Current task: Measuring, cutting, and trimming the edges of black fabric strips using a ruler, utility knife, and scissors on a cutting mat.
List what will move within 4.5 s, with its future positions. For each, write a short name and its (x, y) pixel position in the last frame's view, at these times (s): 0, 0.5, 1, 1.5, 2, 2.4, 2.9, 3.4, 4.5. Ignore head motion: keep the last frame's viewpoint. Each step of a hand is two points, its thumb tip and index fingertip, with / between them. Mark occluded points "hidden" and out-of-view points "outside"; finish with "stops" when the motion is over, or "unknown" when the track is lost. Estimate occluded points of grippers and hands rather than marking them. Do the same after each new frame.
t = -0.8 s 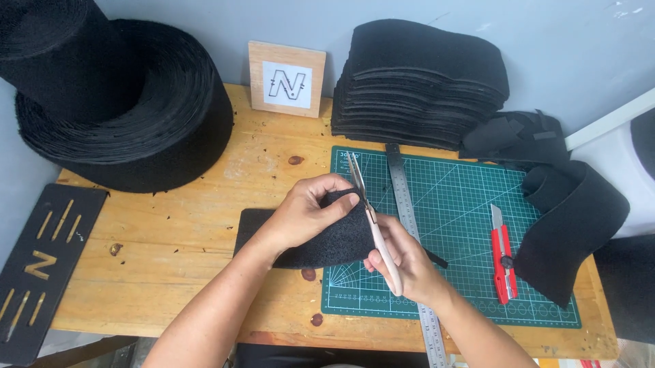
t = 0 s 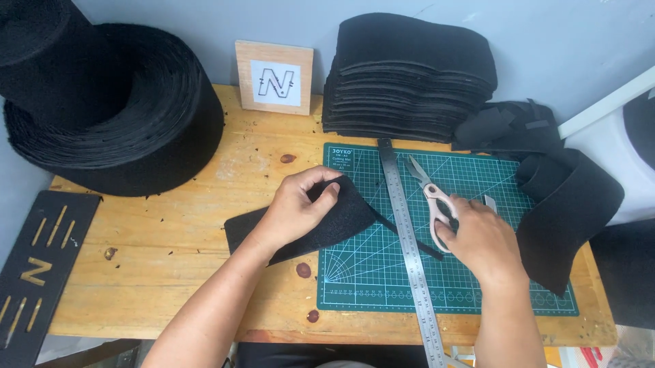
black rectangular fabric strip: (312, 227) (319, 235) (399, 164) (389, 163) (388, 162) (389, 159) (394, 158) (399, 158) (390, 157)
left hand: (336, 185)/(349, 179) (355, 198)/(368, 185) (325, 172)/(322, 160) (315, 159)/(315, 158) (313, 156)/(312, 152) (312, 153)/(311, 147) (307, 163)/(313, 151) (315, 168)/(318, 153) (310, 158)/(308, 150)
right hand: (441, 225)/(453, 202) (362, 234)/(366, 196) (457, 172)/(455, 170) (450, 176)/(445, 174) (448, 178)/(442, 173) (451, 177)/(444, 174) (456, 176)/(451, 173) (460, 175)/(454, 173) (451, 183)/(450, 170)

